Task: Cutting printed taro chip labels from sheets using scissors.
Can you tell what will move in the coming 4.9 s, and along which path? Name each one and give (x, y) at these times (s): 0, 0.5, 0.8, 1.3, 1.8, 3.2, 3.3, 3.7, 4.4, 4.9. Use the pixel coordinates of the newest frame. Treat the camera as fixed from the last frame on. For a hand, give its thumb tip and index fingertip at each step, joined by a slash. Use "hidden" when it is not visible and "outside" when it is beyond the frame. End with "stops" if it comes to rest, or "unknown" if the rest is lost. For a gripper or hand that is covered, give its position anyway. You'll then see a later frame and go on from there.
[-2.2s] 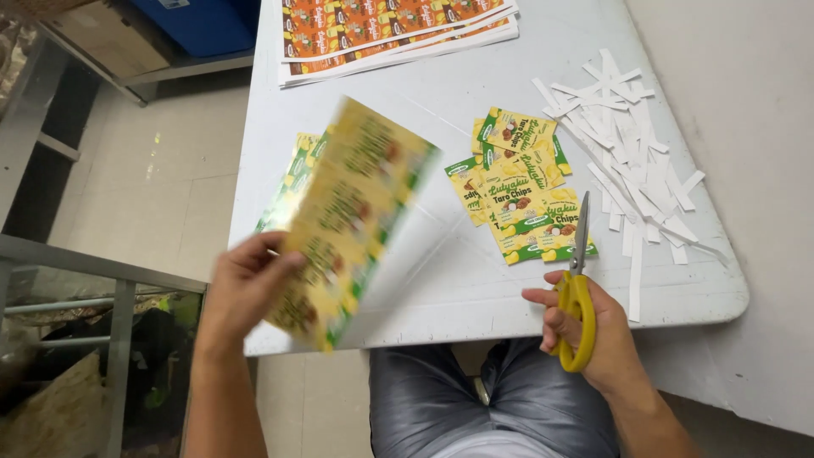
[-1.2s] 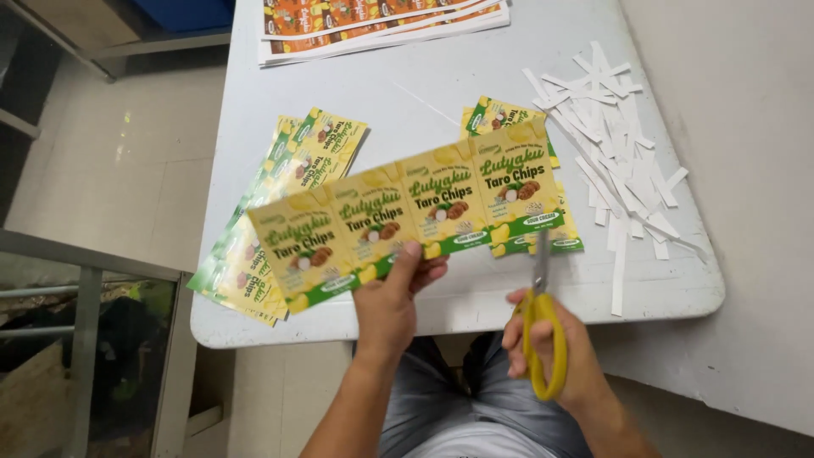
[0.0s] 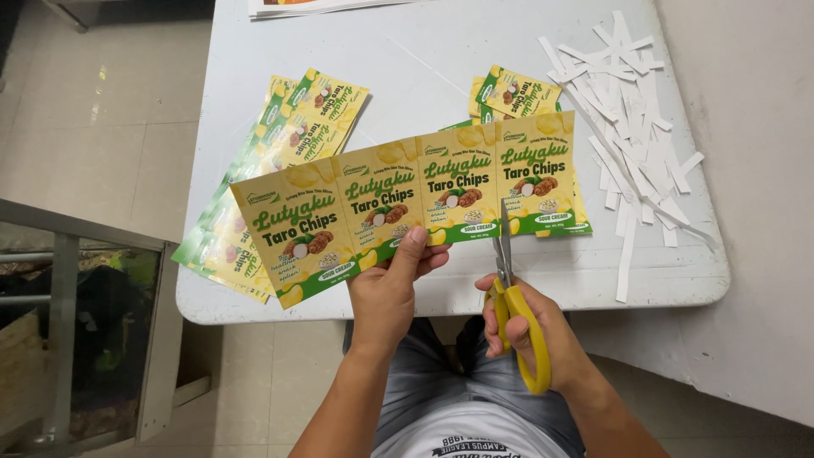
yellow-handled scissors: (511, 298) (512, 297) (512, 297) (511, 293) (510, 291) (516, 288) (517, 288) (523, 280) (521, 276) (510, 265)
yellow-green taro chip label strip: (413, 204) (416, 208) (416, 208) (416, 206) (414, 205) (431, 224) (431, 224) (439, 236) (434, 238) (395, 245)
single taro chip label: hidden hidden hidden hidden hidden hidden hidden hidden (545, 219) (519, 248)
left hand: (421, 231)/(430, 233) (424, 237)/(432, 239) (423, 237)/(431, 239) (423, 236)/(433, 240) (423, 236)/(433, 240) (434, 252)/(445, 261) (434, 254)/(444, 258) (441, 263)/(453, 272) (441, 266)/(450, 271) (432, 274)/(439, 281)
right hand: (516, 324)/(474, 289) (518, 323)/(475, 288) (518, 324)/(475, 288) (515, 320)/(478, 290) (507, 318)/(480, 290) (511, 317)/(484, 287) (511, 317)/(484, 287) (523, 305)/(500, 304) (521, 292)/(500, 300) (491, 271)/(499, 290)

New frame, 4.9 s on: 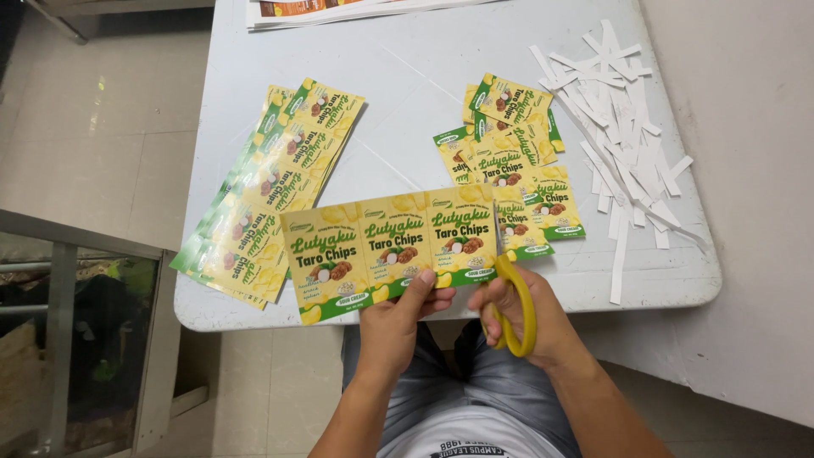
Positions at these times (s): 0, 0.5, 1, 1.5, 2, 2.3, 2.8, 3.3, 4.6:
yellow-handled scissors: (505, 267) (529, 252) (488, 329) (491, 303) (491, 301) (492, 301) (491, 300) (490, 298) (498, 292)
yellow-green taro chip label strip: (392, 249) (414, 231) (414, 182) (430, 193) (433, 196) (433, 197) (433, 197) (433, 197) (448, 213)
left hand: (428, 277)/(435, 285) (400, 274)/(416, 287) (399, 232)/(419, 233) (415, 242)/(429, 266) (419, 245)/(435, 264) (419, 245)/(435, 267) (420, 246)/(436, 268) (419, 246)/(440, 258) (422, 251)/(424, 247)
right hand: (486, 274)/(495, 292) (505, 264)/(495, 269) (497, 364)/(453, 315) (500, 336)/(456, 297) (498, 332)/(457, 298) (498, 331)/(458, 299) (496, 328)/(459, 300) (489, 327)/(460, 299) (495, 323)/(466, 293)

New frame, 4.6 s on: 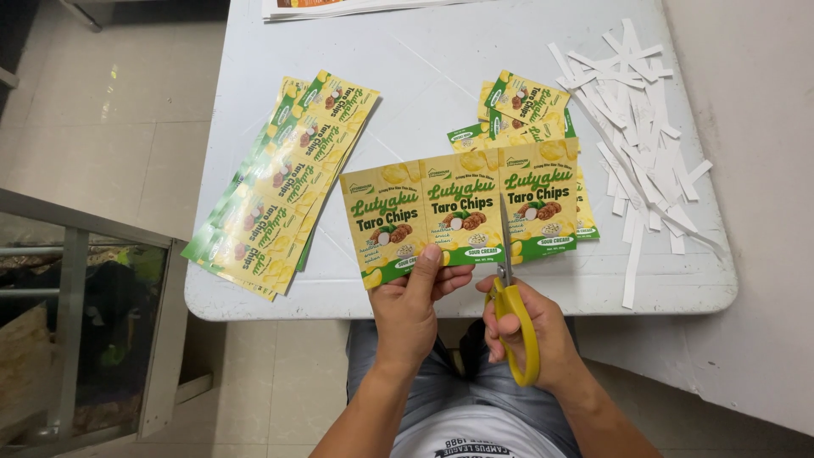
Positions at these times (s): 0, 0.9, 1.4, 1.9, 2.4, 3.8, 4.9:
yellow-handled scissors: (510, 291) (515, 287) (518, 278) (507, 271) (491, 299) stops
yellow-green taro chip label strip: (463, 210) (470, 226) (465, 235) (431, 239) (384, 256) (462, 189) (463, 189)
single taro chip label: hidden hidden (537, 220) (518, 216) (502, 246) stops
left hand: (435, 247)/(437, 243) (442, 260)/(446, 254) (444, 265)/(448, 258) (436, 261)/(446, 269) (397, 284)/(400, 282) (432, 235)/(440, 233) (433, 236)/(442, 231)
right hand: (507, 322)/(477, 291) (511, 314)/(480, 290) (519, 300)/(493, 303) (496, 268)/(488, 305) (454, 332)/(462, 291) (490, 327)/(454, 300) (484, 326)/(459, 301)

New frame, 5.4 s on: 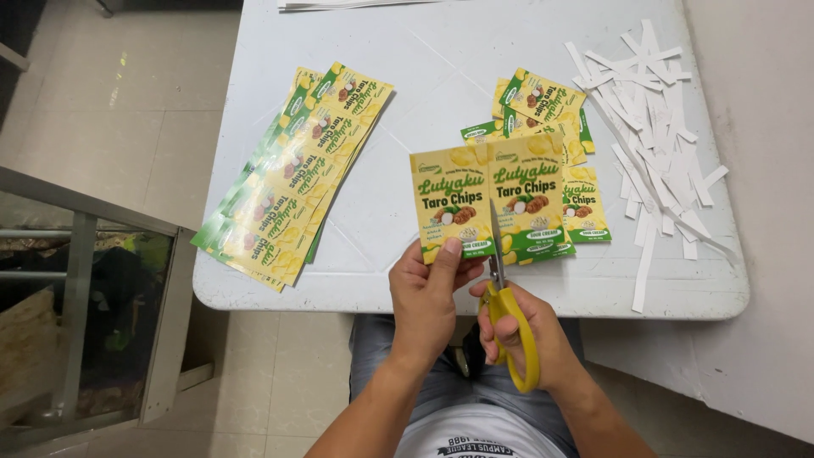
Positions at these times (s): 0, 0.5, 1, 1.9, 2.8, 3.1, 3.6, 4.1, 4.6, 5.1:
yellow-handled scissors: (502, 295) (506, 294) (509, 294) (509, 291) (512, 284) (510, 274) (601, 281) (652, 276) (651, 267) (635, 266)
yellow-green taro chip label strip: (490, 196) (493, 202) (497, 215) (492, 224) (468, 239) (468, 236) (466, 187) (560, 159) stops
yellow-green taro chip label strip: (298, 173) (298, 173) (298, 173) (298, 173) (298, 173) (298, 173) (298, 173) (298, 173) (303, 158) (335, 165)
single taro chip label: hidden hidden hidden (539, 215) (529, 221) (530, 226) (519, 157) stops
left hand: (454, 240)/(466, 244) (457, 247)/(469, 248) (460, 255)/(471, 255) (465, 264)/(477, 257) (472, 275)/(483, 276) (469, 269)/(478, 269) (463, 220)/(474, 215) (331, 198)/(292, 176) (275, 226)/(216, 172) (208, 215)/(203, 213)
right hand: (506, 323)/(470, 295) (506, 320)/(473, 297) (511, 323)/(473, 295) (507, 318)/(478, 296) (507, 309)/(495, 316) (495, 296)/(503, 300) (615, 297)/(559, 274) (680, 281)/(609, 262) (660, 274)/(610, 259) (626, 281)/(599, 255)

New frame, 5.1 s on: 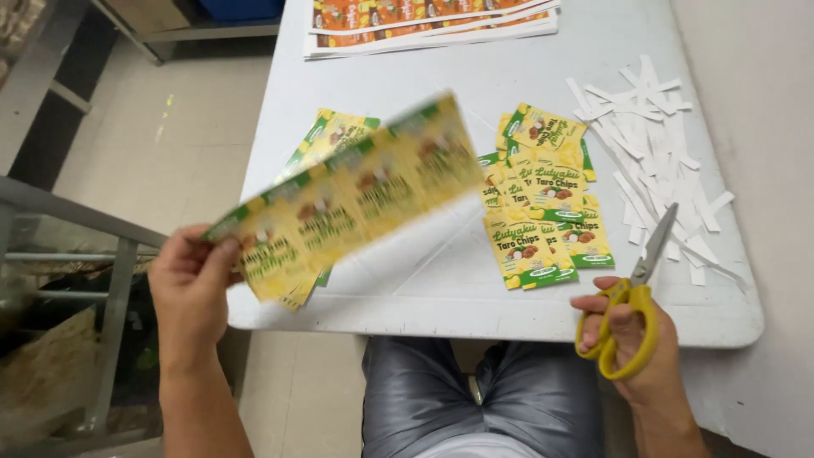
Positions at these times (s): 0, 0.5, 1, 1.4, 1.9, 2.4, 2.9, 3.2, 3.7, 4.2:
yellow-handled scissors: (635, 293) (641, 272) (611, 283) (528, 303) (525, 284) (524, 293) stops
yellow-green taro chip label strip: (346, 197) (468, 251) (433, 239) (413, 175) (436, 190) (432, 194) (431, 203) stops
left hand: (231, 242)/(227, 240) (352, 305)/(363, 262) (456, 264)/(466, 274) (451, 205)/(457, 224) (466, 225)/(477, 230) (464, 234)/(475, 240) (462, 240)/(473, 246) stops
right hand: (623, 308)/(600, 282) (582, 284)/(609, 267) (593, 301)/(577, 275) (540, 326)/(493, 298) (527, 303)/(492, 282) (530, 313)/(492, 291) (524, 314)/(488, 293) (523, 315)/(488, 293) (524, 318)/(491, 298) (519, 320)/(492, 299)

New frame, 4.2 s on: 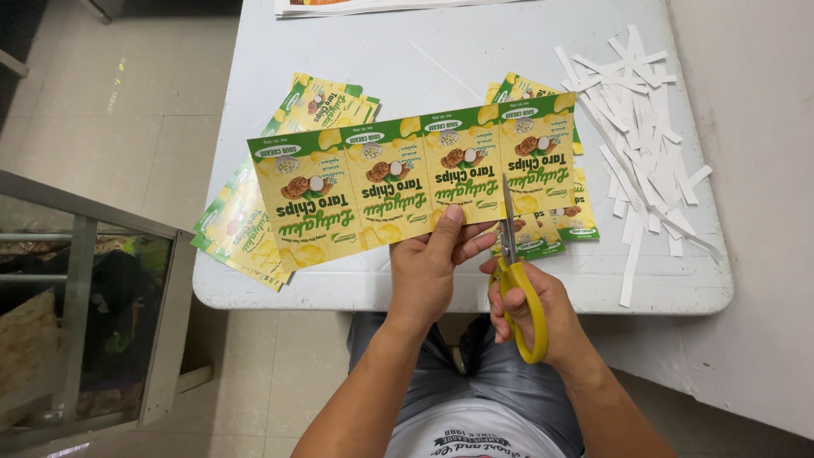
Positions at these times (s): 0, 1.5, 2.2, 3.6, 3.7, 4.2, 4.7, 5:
yellow-handled scissors: (514, 270) (521, 269) (528, 270) (518, 255) (514, 254) (565, 241) (507, 316) (510, 296)
yellow-green taro chip label strip: (420, 177) (435, 200) (443, 216) (403, 229) (398, 231) (430, 209) (431, 168) (458, 183)
single taro chip label: hidden hidden (560, 199) (541, 163) (545, 134) (534, 80) stops
left hand: (456, 218)/(467, 222) (465, 232)/(483, 240) (475, 245)/(491, 253) (465, 253)/(477, 260) (460, 256)/(469, 263) (427, 243)/(435, 245) (437, 212)/(450, 229) (459, 221)/(469, 243)
right hand: (512, 291)/(483, 271) (517, 290)/(503, 299) (520, 288)/(503, 292) (506, 256)/(493, 276) (494, 253)/(488, 278) (532, 253)/(531, 241) (517, 347)/(470, 306) (518, 324)/(473, 292)

